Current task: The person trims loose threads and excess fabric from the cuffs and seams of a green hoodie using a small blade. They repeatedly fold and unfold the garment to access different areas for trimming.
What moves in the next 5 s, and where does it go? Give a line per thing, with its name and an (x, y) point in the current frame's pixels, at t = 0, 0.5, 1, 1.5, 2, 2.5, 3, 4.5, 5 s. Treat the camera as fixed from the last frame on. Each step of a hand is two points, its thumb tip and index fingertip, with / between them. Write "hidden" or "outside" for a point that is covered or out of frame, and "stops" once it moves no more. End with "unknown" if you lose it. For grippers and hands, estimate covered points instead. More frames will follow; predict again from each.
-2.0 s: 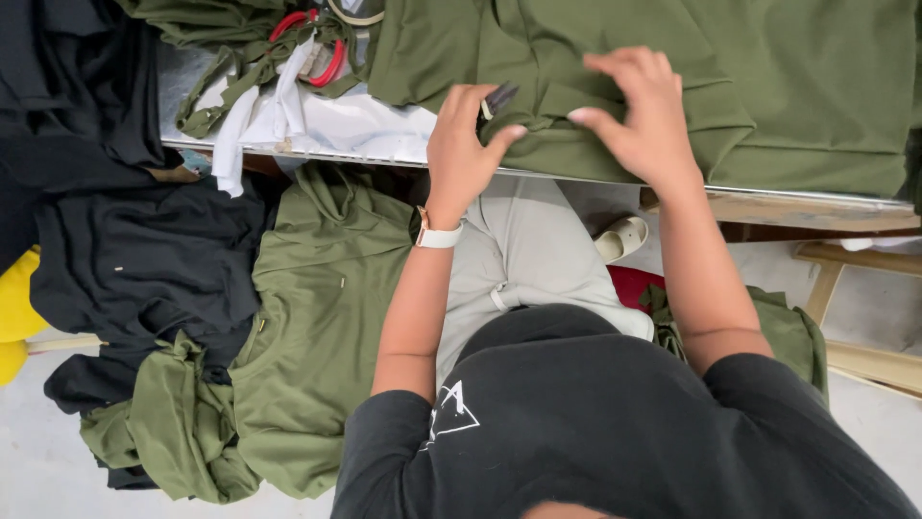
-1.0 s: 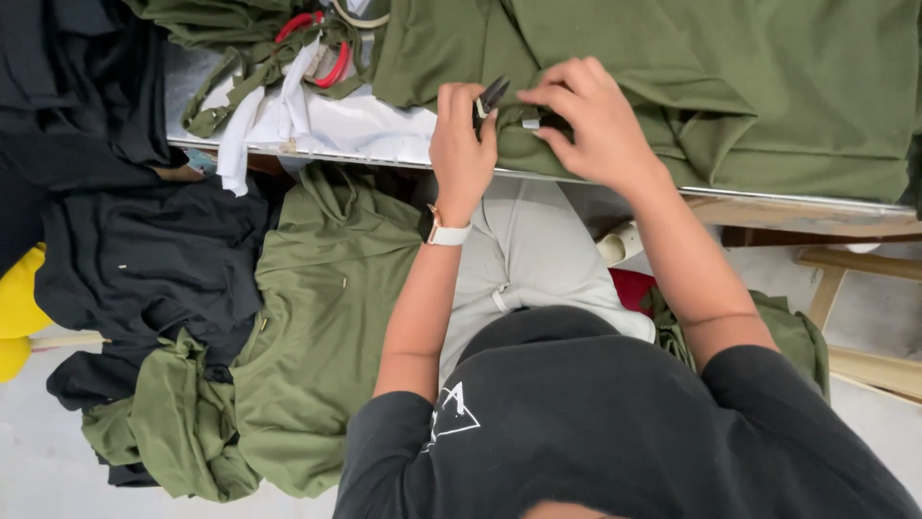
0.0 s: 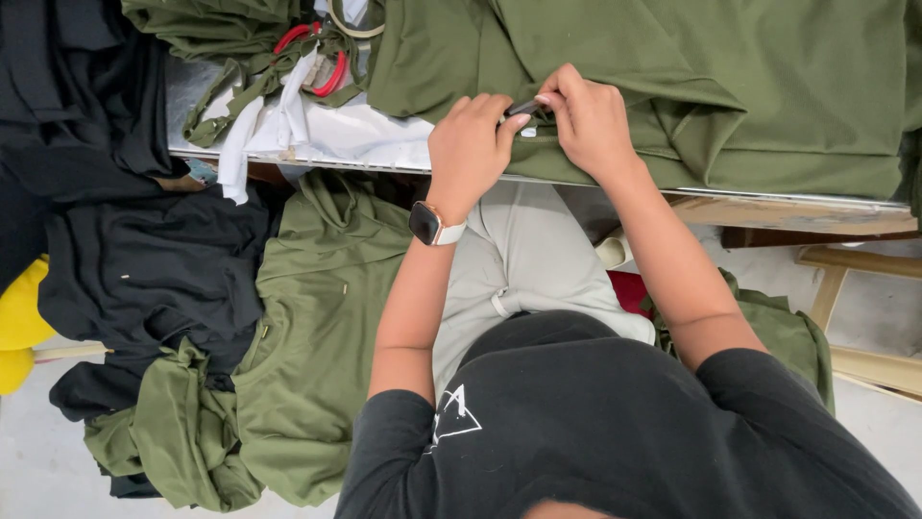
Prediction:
olive green garment: (641, 82) (642, 81) (643, 82) (636, 83) (636, 83) (649, 79) (654, 89) stops
metal thread snips: (516, 111) (519, 108) (524, 108) (491, 88) (484, 93) hidden hidden (672, 140) (675, 156)
left hand: (520, 115)/(508, 114) (520, 111)/(509, 117) (523, 112)/(505, 124) (489, 96)/(487, 108) (484, 100)/(484, 107) (583, 115)/(601, 69) (504, 119)/(499, 101) (685, 183)/(658, 141) (688, 181)/(667, 150)
right hand: (551, 92)/(553, 98) (552, 89)/(555, 97) (553, 89)/(554, 96) (543, 122)/(555, 132) (651, 123)/(637, 147) (657, 134)/(679, 104) (716, 183)/(751, 156) (678, 192)/(714, 148) (716, 175)/(712, 181)

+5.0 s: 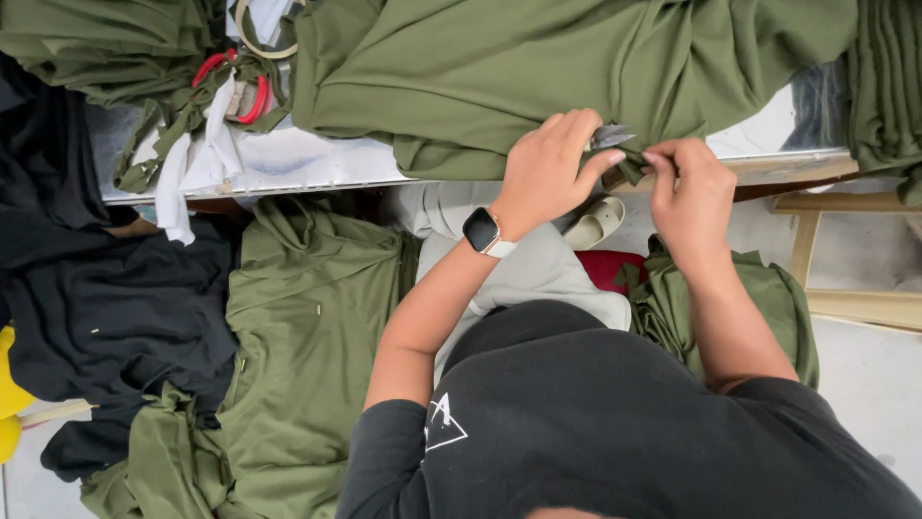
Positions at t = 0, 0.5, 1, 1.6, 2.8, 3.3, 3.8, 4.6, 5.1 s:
metal thread snips: (604, 138) (636, 147) (570, 108) (558, 138) (585, 172) (558, 155) (553, 136) stops
left hand: (619, 161)/(595, 133) (627, 151)/(616, 135) (573, 118)/(569, 119) (577, 150)/(569, 137) (595, 189)/(593, 141) (576, 154)/(584, 151) (579, 140)/(578, 138) (583, 142)/(579, 154) (579, 134)/(563, 155)
right hand: (650, 150)/(648, 156) (667, 135)/(664, 145) (639, 199)/(669, 167) (617, 145)/(628, 153) (619, 145)/(627, 163) (590, 158)/(607, 149) (613, 140)/(615, 145) (589, 164)/(597, 148) (636, 177)/(642, 178)

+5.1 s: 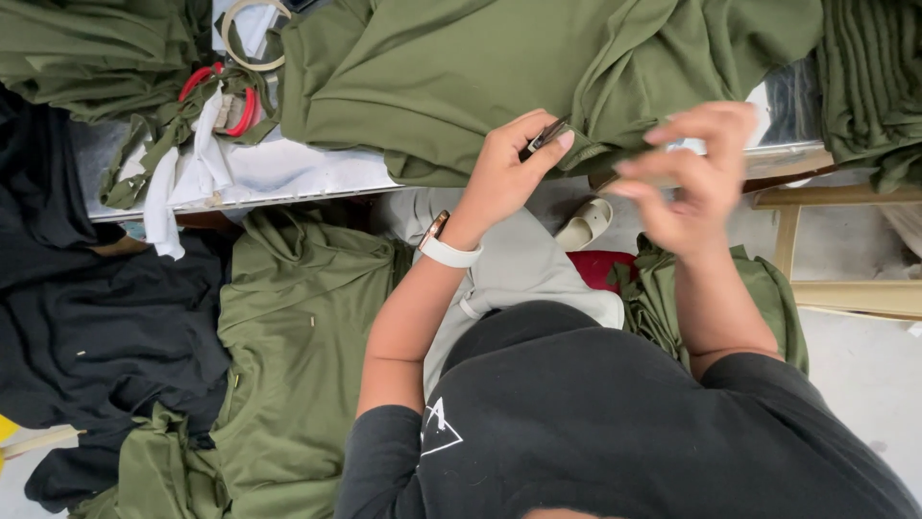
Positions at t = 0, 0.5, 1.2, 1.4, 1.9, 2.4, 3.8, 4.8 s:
metal thread snips: (542, 138) (536, 137) (535, 150) (533, 150) (537, 160) (565, 173) (564, 159) (541, 187)
left hand: (568, 135)/(553, 156) (559, 132)/(532, 153) (573, 152)/(563, 152) (574, 154)/(564, 154) (583, 170)/(580, 148) (570, 149)/(581, 160) (549, 143)/(573, 152) (567, 170)/(568, 179)
right hand: (625, 174)/(631, 174) (633, 140)/(627, 153) (591, 146)/(613, 160) (614, 140)/(626, 173) (597, 152)/(612, 163) (601, 147)/(607, 169) (577, 157)/(597, 138) (585, 169)/(595, 176)

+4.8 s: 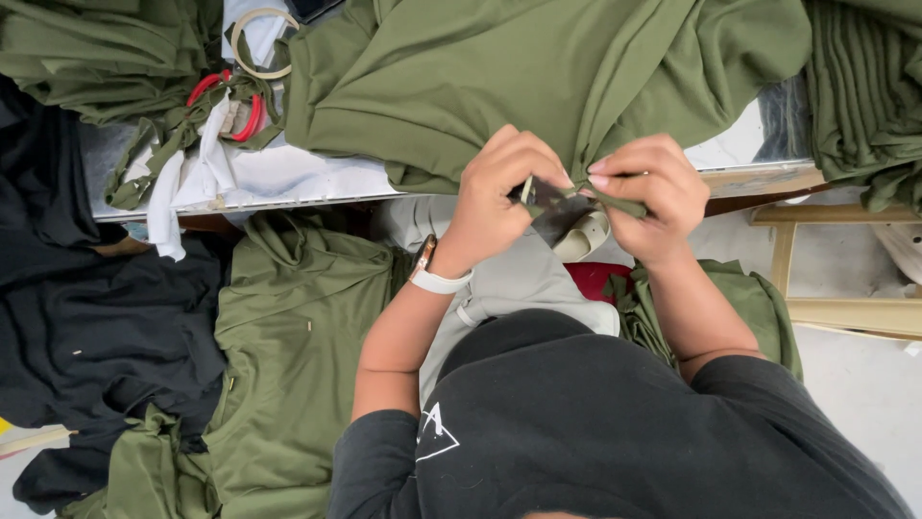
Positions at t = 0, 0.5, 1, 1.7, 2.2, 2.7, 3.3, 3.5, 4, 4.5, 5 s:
metal thread snips: (540, 195) (537, 221) (538, 196) (560, 208) (554, 199) (567, 212) (575, 223) (572, 221) (576, 222) (578, 221) (573, 216)
left hand: (567, 178)/(567, 186) (569, 190)/(565, 197) (574, 184)/(567, 183) (539, 177)/(578, 183) (537, 164)/(566, 170) (509, 184)/(576, 172) (527, 184)/(581, 180) (531, 184)/(589, 177) (534, 184)/(590, 178) (566, 180)/(588, 178) (559, 171)/(589, 183)
right hand: (584, 178)/(594, 185) (602, 173)/(608, 195) (604, 169)/(612, 192) (576, 179)/(582, 185) (567, 171)/(574, 166) (582, 163)/(580, 168) (590, 168)/(586, 175) (589, 174)/(584, 177) (593, 172)/(587, 181) (589, 176)/(580, 170) (606, 169)/(587, 180)

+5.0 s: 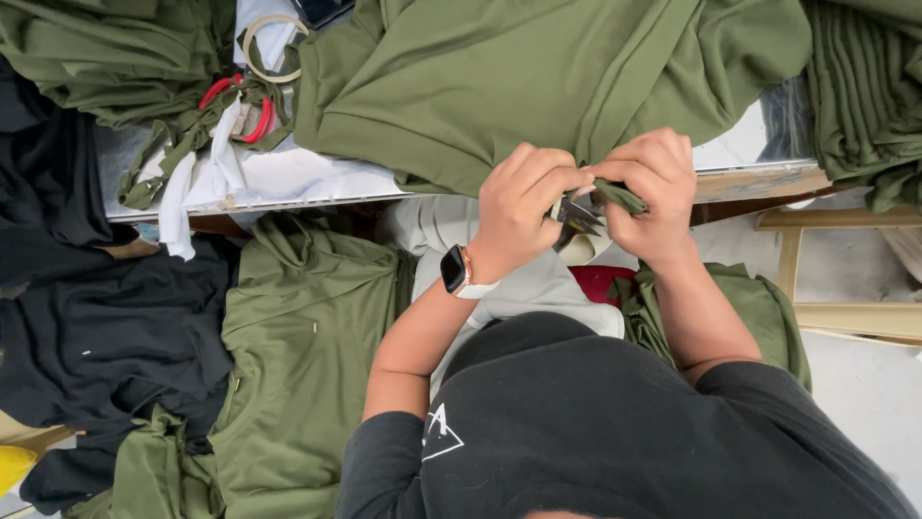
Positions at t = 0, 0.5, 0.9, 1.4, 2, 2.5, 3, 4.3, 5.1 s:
metal thread snips: (573, 213) (560, 202) (552, 201) (546, 194) (536, 193) (521, 214) (521, 219) (543, 238) (244, 163)
left hand: (560, 170)/(589, 181) (526, 175)/(583, 168) (515, 190)/(568, 182) (534, 178)/(574, 178) (564, 179)/(568, 178) (555, 193)/(561, 190) (560, 198)/(559, 198) (566, 232)/(578, 210) (264, 151)/(243, 147)
right hand: (606, 168)/(588, 179) (597, 166)/(596, 167) (582, 172)/(588, 170) (577, 178)/(585, 168) (582, 182)/(596, 178) (592, 180)/(596, 202) (576, 203)/(593, 186) (600, 193)/(606, 205) (809, 90)/(805, 81)

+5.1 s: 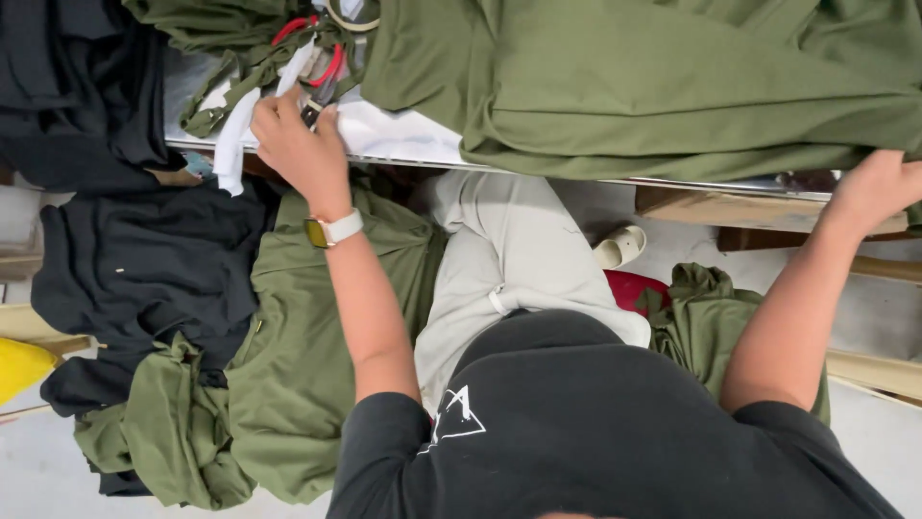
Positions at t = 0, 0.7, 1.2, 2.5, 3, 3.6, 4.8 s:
left hand: (328, 104)/(308, 96) (522, 141)/(528, 148) (478, 183)/(498, 188) (588, 162)/(576, 157) (595, 146)/(583, 160) (603, 162)/(586, 173) (601, 204)/(609, 177)
right hand: (903, 130)/(898, 121) (547, 166)/(574, 123) (710, 102)/(726, 99) (623, 177)/(618, 164) (600, 190)/(609, 170) (603, 191)/(616, 159) (629, 194)/(627, 162)

